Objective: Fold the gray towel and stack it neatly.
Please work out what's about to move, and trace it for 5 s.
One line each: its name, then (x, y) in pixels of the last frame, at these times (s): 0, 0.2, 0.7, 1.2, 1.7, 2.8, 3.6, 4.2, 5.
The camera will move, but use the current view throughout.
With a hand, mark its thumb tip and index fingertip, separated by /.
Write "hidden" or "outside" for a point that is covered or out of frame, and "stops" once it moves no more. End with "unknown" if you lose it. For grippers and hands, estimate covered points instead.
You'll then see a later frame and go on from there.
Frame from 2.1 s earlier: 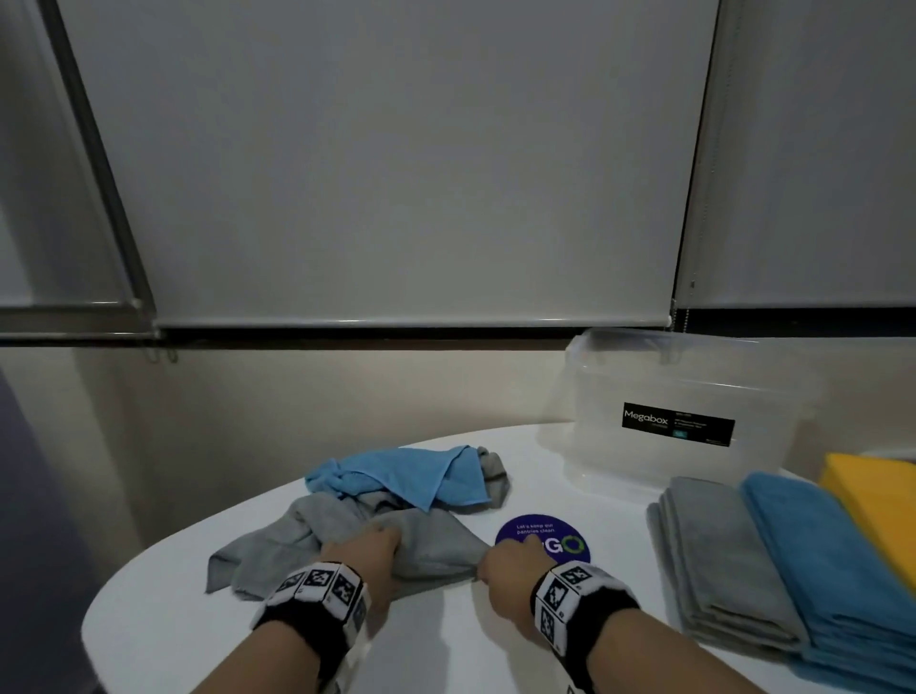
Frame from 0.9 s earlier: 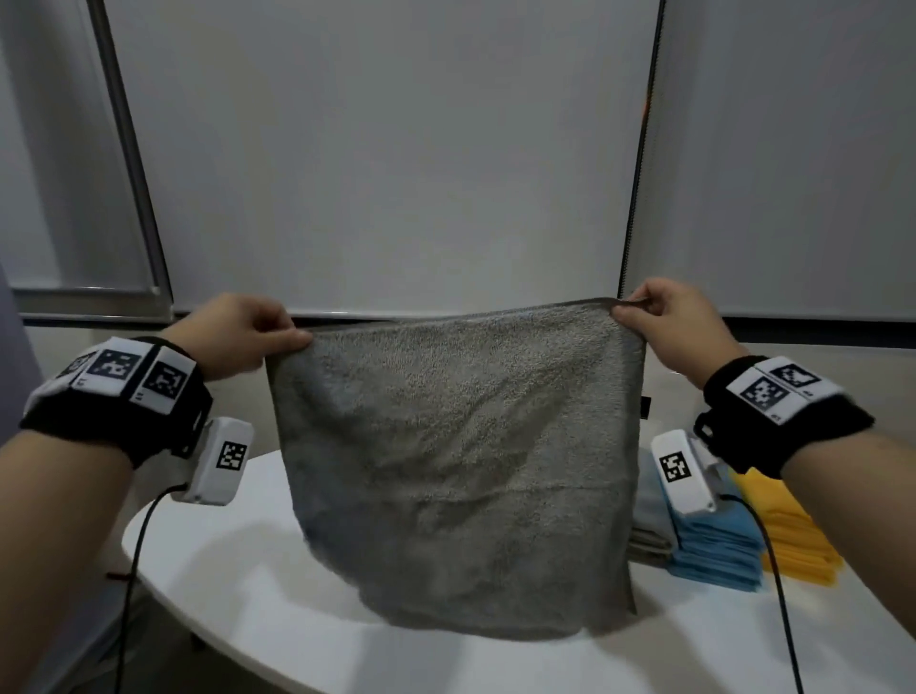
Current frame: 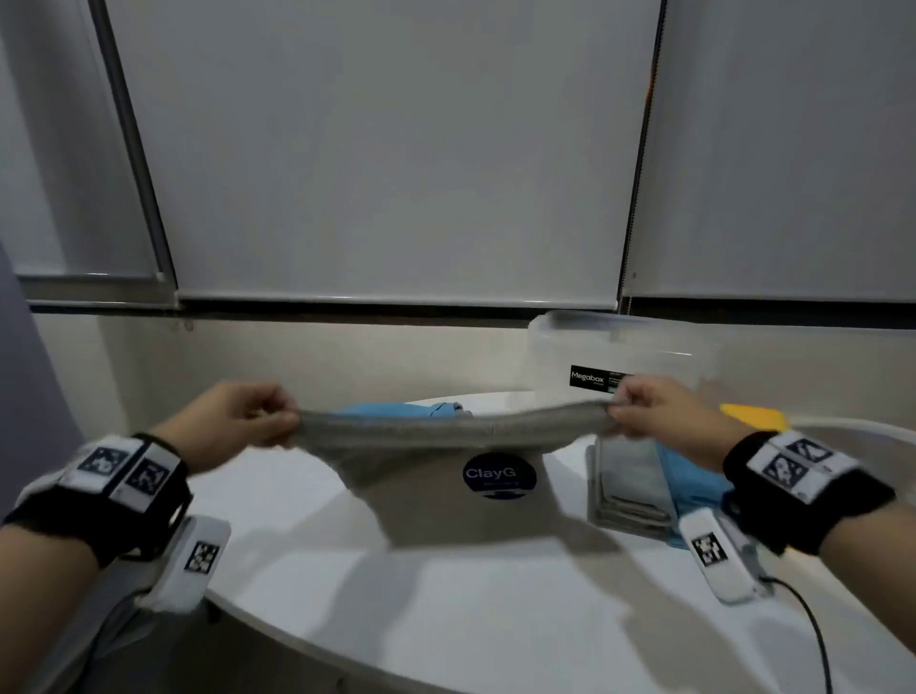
gray towel: (455, 432) (455, 531) (457, 545) (455, 541) (448, 545) (445, 432) (450, 441) (455, 434) (445, 533)
left hand: (296, 423)/(296, 428) (298, 551)/(290, 556) (322, 486)/(318, 491) (345, 493)/(341, 496) (351, 505)/(344, 504) (299, 412)/(298, 401) (306, 377)/(310, 381) (305, 373)/(312, 376) (307, 458)/(305, 458)
right hand: (611, 414)/(619, 417) (632, 542)/(642, 542) (594, 479)/(606, 475) (558, 465)/(558, 466) (548, 475)/(547, 481) (591, 385)/(595, 374) (613, 398)/(616, 397) (613, 378)/(622, 372) (579, 458)/(575, 450)

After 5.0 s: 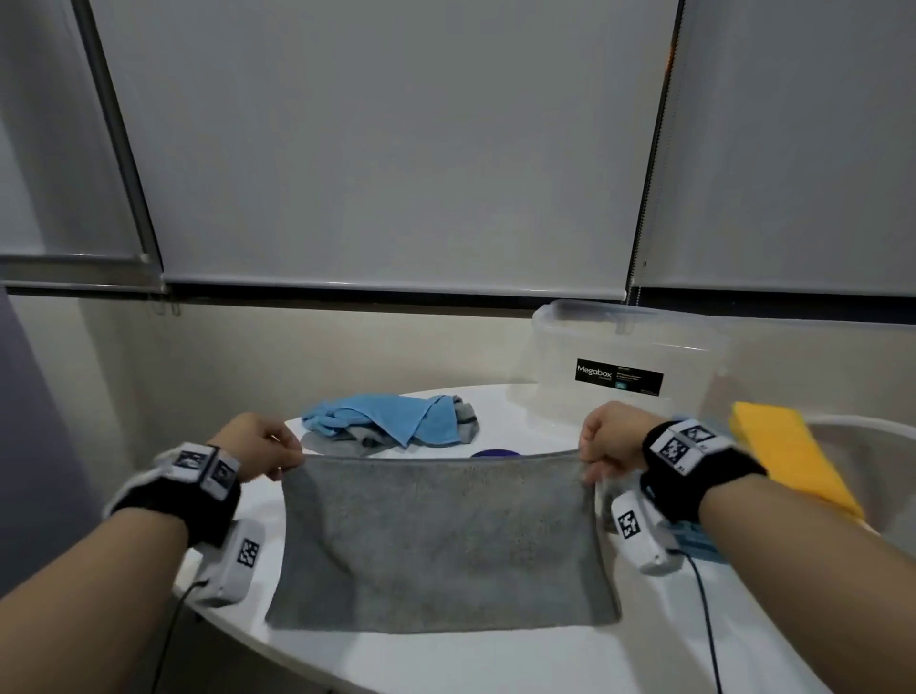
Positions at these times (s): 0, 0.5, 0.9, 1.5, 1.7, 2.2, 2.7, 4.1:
gray towel: (444, 541) (445, 538) (451, 536) (452, 550) (454, 567) (452, 566) (439, 559) (454, 574)
left hand: (296, 458)/(294, 458) (384, 483)/(373, 443) (451, 565)/(437, 481) (441, 576)/(394, 484) (445, 593)/(397, 496) (424, 594)/(362, 505) (438, 633)/(451, 557) (315, 565)/(299, 572)
right hand: (588, 461)/(584, 454) (517, 469)/(515, 463) (454, 540)/(480, 482) (493, 557)/(541, 486) (500, 574)/(550, 497) (498, 571)/(562, 498) (463, 624)/(475, 555) (583, 569)/(595, 567)

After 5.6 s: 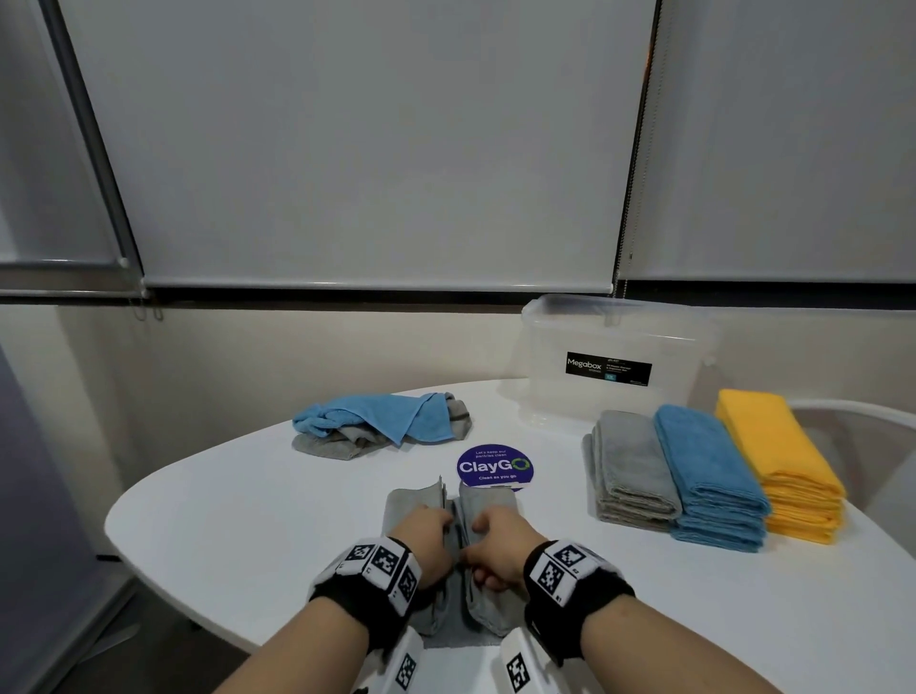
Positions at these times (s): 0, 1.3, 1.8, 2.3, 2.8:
gray towel: (455, 565) (480, 560) (478, 558) (468, 570) (481, 561)
left hand: (459, 545)/(450, 531) (412, 534)/(420, 532) (404, 549)/(419, 548) (454, 537)/(446, 490) (454, 541)/(424, 495)
right hand: (465, 552)/(471, 529) (545, 520)/(527, 521) (544, 527)/(534, 532) (466, 552)/(472, 492) (498, 544)/(514, 501)

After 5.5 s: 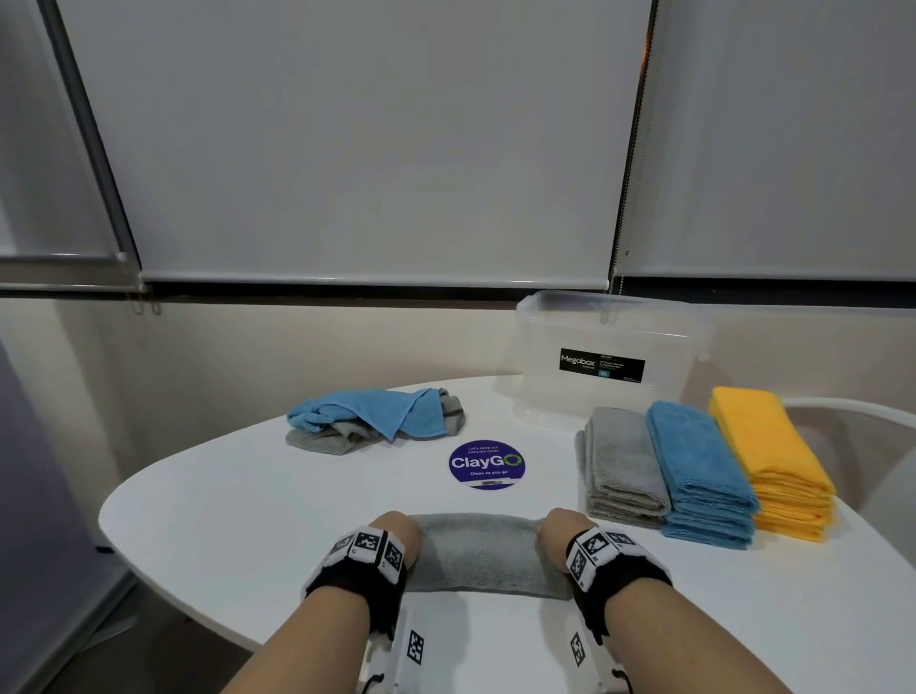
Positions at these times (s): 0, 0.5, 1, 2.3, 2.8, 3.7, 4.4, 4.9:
gray towel: (481, 552) (482, 556) (510, 561) (630, 434) (630, 421) (623, 436) stops
blue towel: (371, 411) (371, 411) (371, 411) (371, 411) (371, 411) (369, 407) (403, 392) (412, 365)
right hand: (554, 539)/(552, 540) (553, 542)/(551, 536) (555, 547)/(557, 543) (636, 462)/(642, 436) (645, 468)/(652, 459) (447, 435)/(435, 439) (434, 403)/(437, 384) (491, 329)/(493, 326)

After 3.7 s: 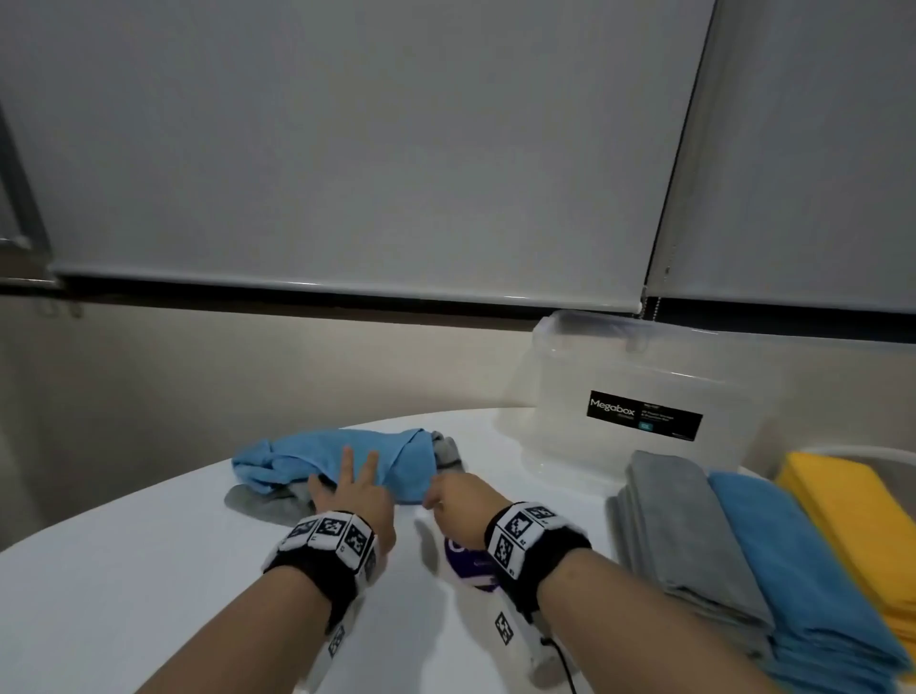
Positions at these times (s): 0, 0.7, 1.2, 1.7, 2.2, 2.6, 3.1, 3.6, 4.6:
blue towel: (341, 461) (388, 453) (404, 440) (438, 530) (472, 628) (453, 424) outside outside (431, 691)
left hand: (379, 520)/(389, 500) (351, 399)/(376, 389) (241, 221)/(291, 195) (54, 277)/(58, 217) (129, 325)/(159, 286) (58, 273)/(81, 242) outside (246, 619)/(232, 642) (253, 583)/(245, 596)
right hand: (445, 511)/(428, 514) (430, 471)/(434, 441) (526, 387)/(533, 388) (773, 342)/(779, 331) (777, 349)/(803, 344) (836, 315)/(861, 315) outside (695, 595)/(697, 614) (587, 592)/(577, 597)

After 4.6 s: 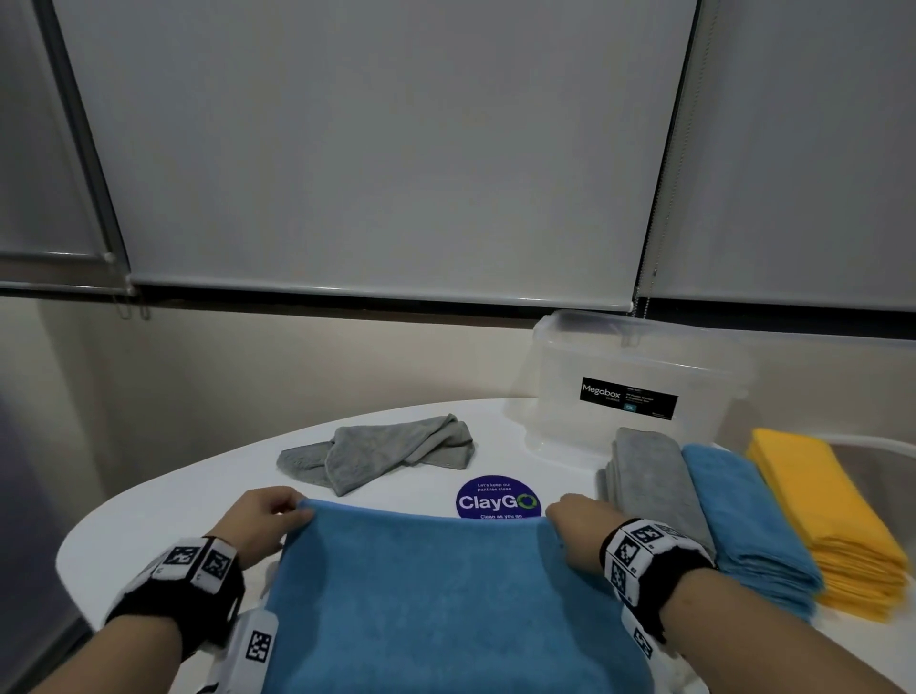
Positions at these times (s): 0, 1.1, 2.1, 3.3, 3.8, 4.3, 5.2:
blue towel: (444, 604) (459, 540) (453, 663) (453, 619) (445, 614) (468, 650) (503, 680)
left hand: (306, 517)/(301, 525) (244, 438)/(249, 445) (263, 552)/(260, 547) (360, 575)/(348, 534) (434, 596)/(424, 556) (413, 645)/(382, 552) outside/(511, 651)
right hand: (568, 531)/(561, 537) (650, 456)/(662, 466) (622, 544)/(649, 580) (544, 560)/(542, 553) (467, 608)/(482, 551) (536, 634)/(579, 561) outside

